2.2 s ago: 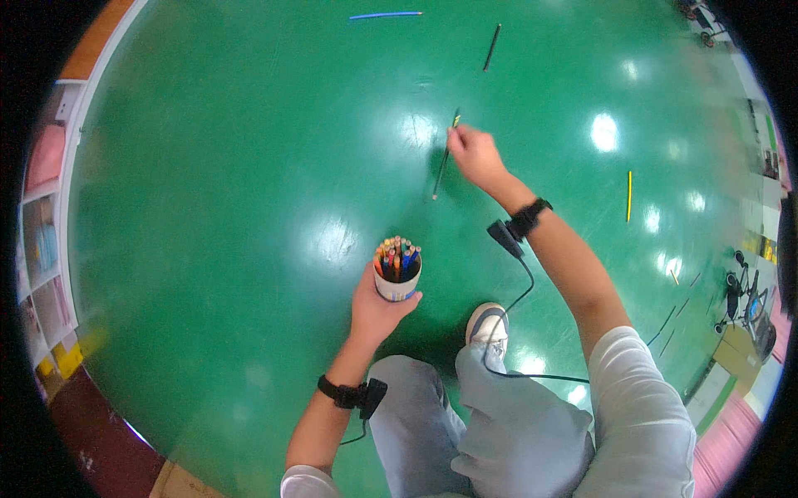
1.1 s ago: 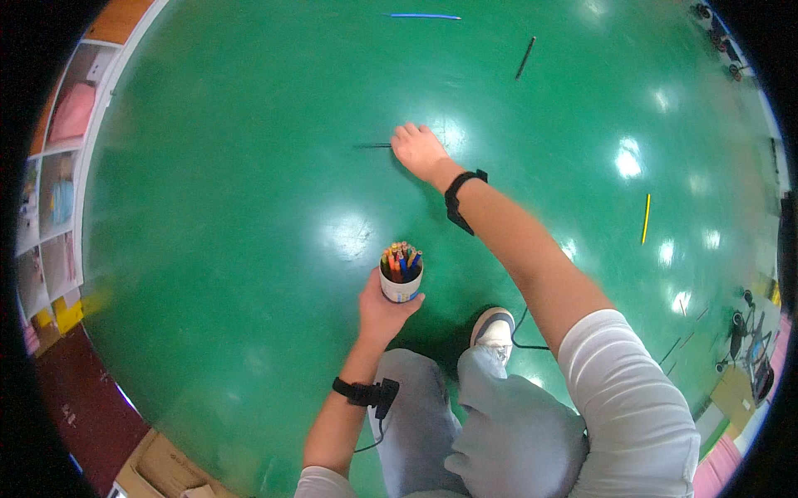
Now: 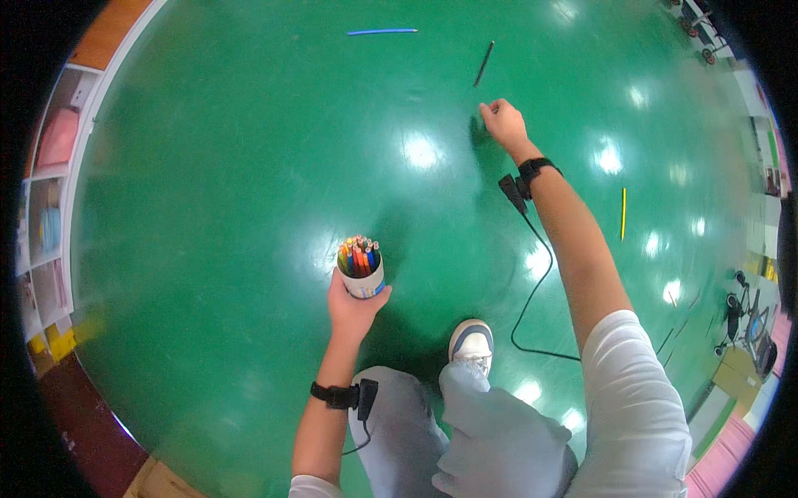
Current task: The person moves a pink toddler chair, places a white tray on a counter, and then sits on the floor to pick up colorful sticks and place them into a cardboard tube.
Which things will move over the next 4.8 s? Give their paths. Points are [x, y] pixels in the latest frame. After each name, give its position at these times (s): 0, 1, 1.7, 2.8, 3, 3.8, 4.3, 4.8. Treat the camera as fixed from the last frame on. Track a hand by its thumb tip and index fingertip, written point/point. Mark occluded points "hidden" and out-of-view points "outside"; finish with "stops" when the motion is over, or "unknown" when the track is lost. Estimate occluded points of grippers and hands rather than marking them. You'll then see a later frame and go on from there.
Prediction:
cardboard pencil tube: [362, 275] [375, 270] [395, 271] [673, 458] hidden hidden hidden hidden
black pencil: [484, 63] [432, 112] [405, 249] hidden hidden hidden hidden hidden
left hand: [389, 285]/[363, 262] [397, 287]/[369, 264] [408, 290]/[383, 261] outside outside [109, 467]/[122, 460] [70, 418]/[88, 416] unknown
right hand: [477, 109]/[487, 109] [469, 120]/[474, 118] [415, 208]/[412, 209] [661, 486]/[683, 421] unknown

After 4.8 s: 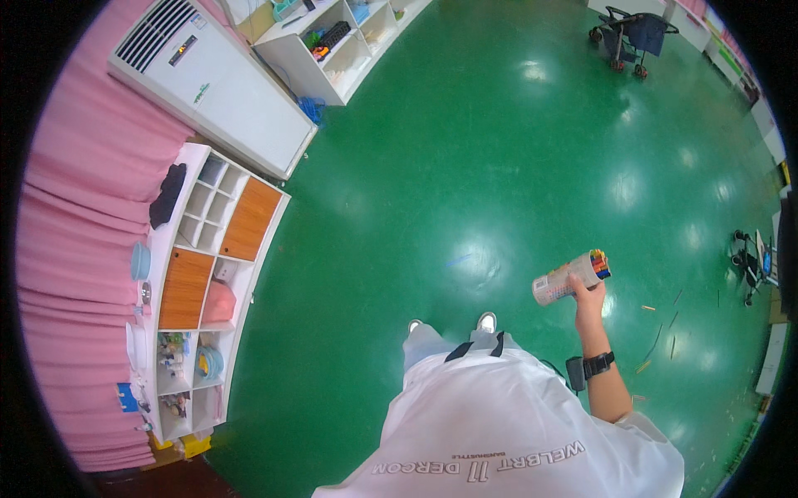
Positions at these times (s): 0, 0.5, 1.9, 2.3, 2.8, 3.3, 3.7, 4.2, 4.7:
cardboard pencil tube: [569, 279] [541, 276] [546, 304] [542, 301] [560, 291] [602, 321] [645, 344] [661, 311] [623, 269]
light blue pencil: [463, 258] [463, 258] [491, 292] [493, 282] [515, 269] [594, 289] [614, 328] hidden hidden
left hand: [386, 421]/[389, 422] [337, 407]/[336, 409] [476, 291]/[475, 286] [478, 278]/[476, 276] [525, 242]/[521, 242] [643, 280]/[639, 274] [658, 333]/[664, 327] [641, 328]/[649, 317] [621, 283]/[621, 271]
right hand: [572, 273]/[582, 263] [541, 278]/[554, 267] [535, 306]/[553, 297] [529, 304]/[548, 293] [546, 294]/[566, 285] [590, 325]/[611, 314] [635, 348]/[653, 340] [670, 315]/[674, 311] [628, 322]/[627, 326]

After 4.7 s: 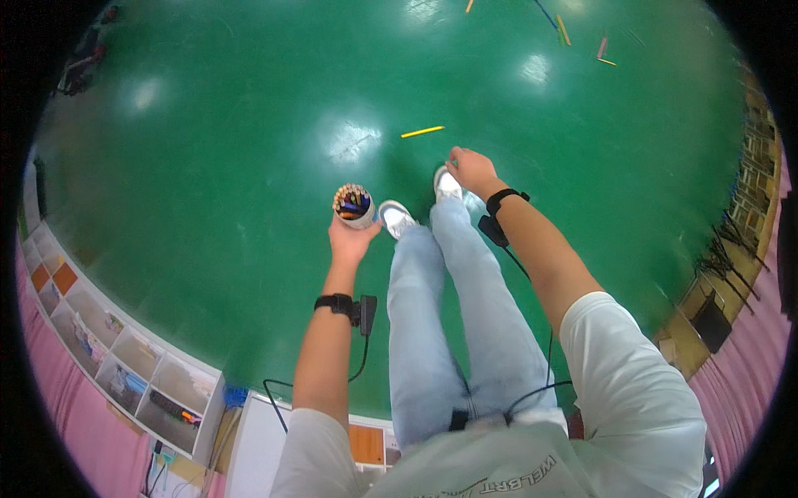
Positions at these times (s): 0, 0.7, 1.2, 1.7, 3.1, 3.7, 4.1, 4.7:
cardboard pencil tube: [354, 208] [345, 183] [354, 175] [344, 135] [380, 40] outside outside outside
bright yellow pencil: [423, 131] [415, 137] [382, 118] [346, 129] hidden hidden hidden hidden
peach pencil: [470, 5] [470, 5] [470, 5] [470, 5] [430, 47] outside hidden hidden
left hand: [380, 221]/[358, 205] [360, 194]/[345, 179] [364, 194]/[350, 171] [365, 165]/[353, 138] [383, 51]/[379, 39] [406, 8]/outside outside outside
right hand: [448, 164]/[454, 160] [417, 145]/[421, 142] [397, 107]/[403, 117] [392, 132]/[406, 139] [438, 45]/[441, 53] outside outside outside

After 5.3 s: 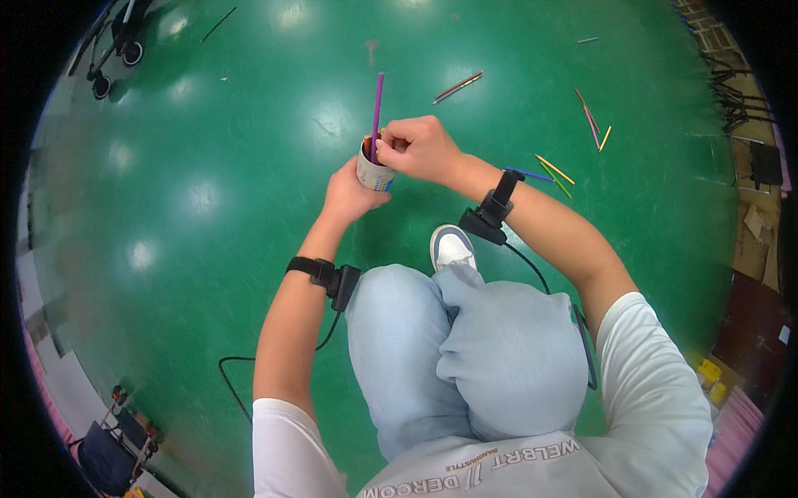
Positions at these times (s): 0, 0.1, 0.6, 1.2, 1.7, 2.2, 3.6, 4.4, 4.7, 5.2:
cardboard pencil tube: [375, 168] [374, 170] [345, 171] [352, 169] [402, 159] [399, 152] [471, 158] [459, 154] [486, 147] [471, 151]
purple pencil: [378, 117] [378, 129] [359, 143] [342, 156] hidden hidden hidden hidden hidden hidden
reddish brown pencil: [416, 141] [413, 142] [399, 145] [459, 102] [452, 96] [393, 131] hidden hidden hidden hidden
dark brown pencil: [468, 182] [468, 182] [468, 182] [468, 182] [468, 182] [468, 182] [454, 148] hidden hidden hidden
dark blue pencil: [531, 174] [531, 174] [531, 174] [531, 174] [531, 174] [531, 174] hidden [565, 131] [570, 108] [478, 138]
left hand: [385, 198]/[373, 170] [387, 197]/[373, 169] [372, 185]/[353, 169] [373, 191]/[352, 161] [417, 188]/[400, 143] [417, 184]/[396, 148] [483, 193]/[472, 158] [470, 182]/[457, 153] [493, 174]/[484, 142] [481, 178]/[470, 152]
right hand: [378, 145]/[390, 148] [390, 147]/[405, 150] [423, 148]/[429, 136] [434, 128]/[436, 132] [415, 144]/[411, 132] [449, 103]/[441, 104] [541, 145]/[542, 141] [561, 131]/[560, 132] [564, 113]/[563, 108] [543, 184]/[551, 185]

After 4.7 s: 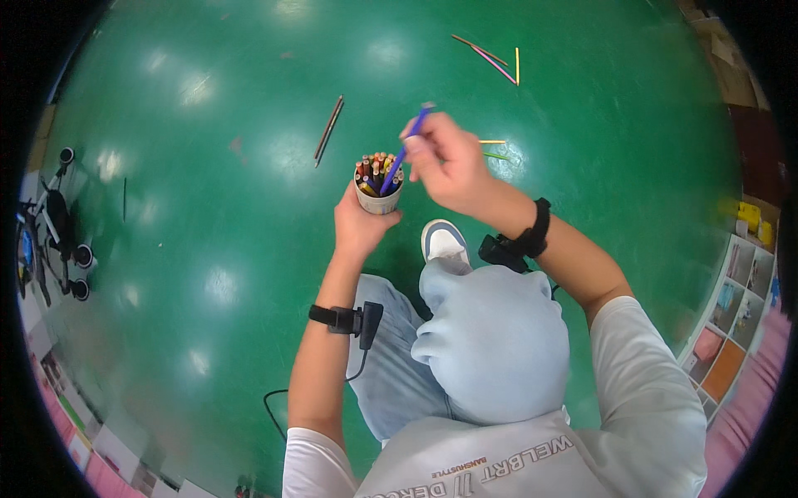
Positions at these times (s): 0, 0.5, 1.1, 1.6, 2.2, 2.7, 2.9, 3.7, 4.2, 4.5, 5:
cardboard pencil tube: [379, 188] [371, 194] [381, 191] [378, 188] [383, 176] [377, 179] [377, 179] [351, 192] [343, 203] [339, 203] [342, 196]
dark blue pencil: [405, 149] [363, 190] hidden hidden hidden hidden hidden hidden hidden hidden hidden
light green pencil: [494, 156] [475, 153] [422, 120] [371, 188] hidden hidden hidden hidden hidden hidden hidden
golden yellow pencil: [489, 142] [489, 142] [489, 142] [489, 142] [457, 130] [458, 64] [456, 128] [359, 155] [343, 140] [349, 132] [353, 142]
left hand: [398, 212]/[375, 181] [393, 214]/[372, 192] [394, 213]/[377, 190] [396, 207]/[377, 182] [400, 198]/[379, 176] [397, 201]/[376, 176] [393, 203]/[374, 179] [376, 208]/[354, 194] [366, 214]/[343, 202] [362, 217]/[338, 204] [358, 214]/[336, 200]
right hand: [409, 146]/[409, 136] [471, 155]/[480, 150] [430, 113]/[431, 112] [455, 119]/[457, 105] [477, 139]/[478, 135] [471, 87]/[452, 67] [447, 70]/[436, 85] [390, 181]/[395, 156] [362, 163]/[370, 154] [367, 153]/[376, 150] [367, 93]/[363, 104]

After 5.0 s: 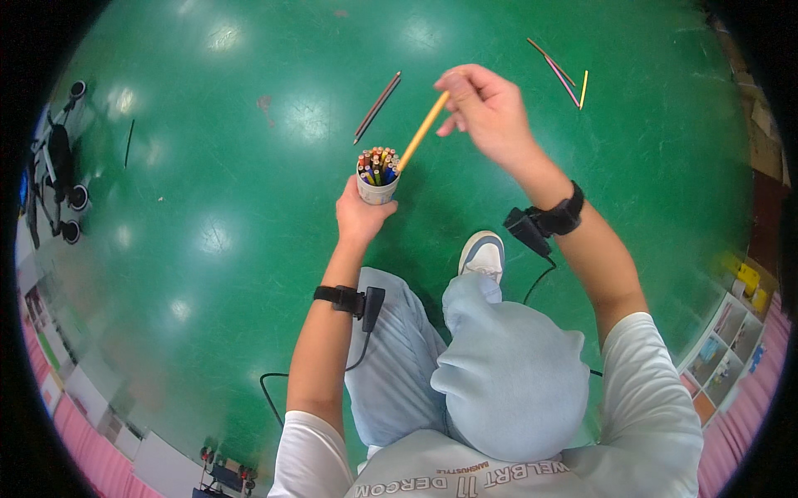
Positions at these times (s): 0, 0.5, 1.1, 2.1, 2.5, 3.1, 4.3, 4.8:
cardboard pencil tube: [377, 179] [374, 183] [373, 189] [353, 191] [376, 179] [347, 212] [416, 161] [479, 159]
golden yellow pencil: [423, 131] [376, 174] [374, 179] hidden hidden hidden hidden hidden
gray pencil: [378, 110] [378, 110] [399, 109] [444, 148] [414, 116] hidden hidden hidden
brown pencil: [375, 105] [375, 105] [375, 105] [375, 105] [375, 105] [375, 105] [497, 121] [614, 153]
left hand: [391, 203]/[370, 182] [399, 199]/[375, 181] [396, 204]/[373, 190] [381, 187]/[345, 171] [396, 187]/[363, 168] [381, 202]/[340, 185] [435, 177]/[405, 146] [498, 178]/[472, 141]
right hand: [452, 79]/[439, 89] [407, 89]/[410, 101] [412, 89]/[425, 106] [444, 126]/[452, 126] [445, 90]/[465, 95] [402, 124]/[400, 109] [490, 114]/[488, 102] [568, 140]/[569, 127]

